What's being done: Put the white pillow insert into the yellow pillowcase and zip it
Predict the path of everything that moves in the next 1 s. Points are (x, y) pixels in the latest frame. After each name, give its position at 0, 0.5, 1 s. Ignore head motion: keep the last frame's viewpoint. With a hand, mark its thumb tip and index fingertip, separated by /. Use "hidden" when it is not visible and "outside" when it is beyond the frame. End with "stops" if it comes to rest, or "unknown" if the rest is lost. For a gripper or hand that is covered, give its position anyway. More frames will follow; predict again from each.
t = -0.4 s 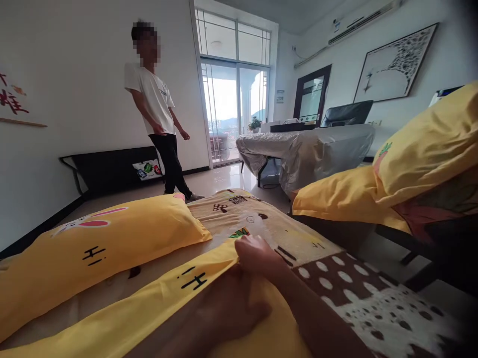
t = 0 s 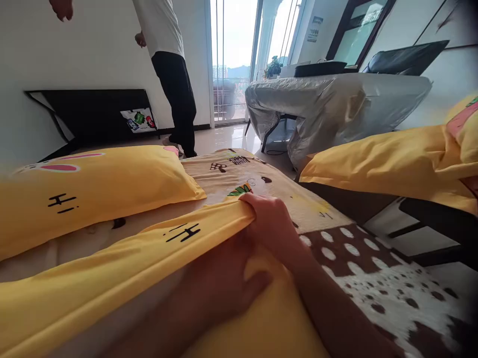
white pillow insert: (127, 316) (102, 323) (121, 314)
left hand: (267, 271)/(259, 232) (237, 226)/(240, 218) (247, 232)/(251, 214)
right hand: (251, 215)/(239, 208) (240, 209)/(231, 204) (256, 214)/(237, 209)

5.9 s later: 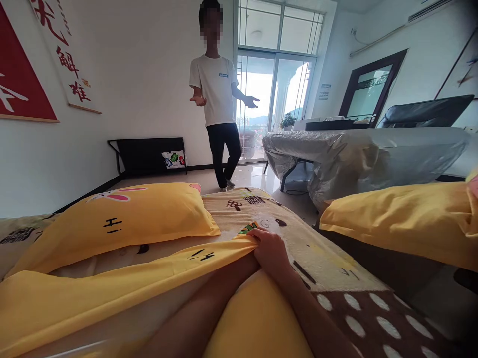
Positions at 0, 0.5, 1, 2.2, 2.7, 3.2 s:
yellow pillowcase: (179, 303) (177, 303) (157, 313) (167, 308) (151, 347) (156, 345)
white pillow insert: hidden hidden (112, 335) (112, 320) (108, 325) (105, 330)
right hand: (259, 246)/(245, 237) (259, 249)/(244, 241) (259, 245)/(246, 239) (242, 230)/(232, 224) (236, 232)/(228, 229) (240, 239)/(229, 230)

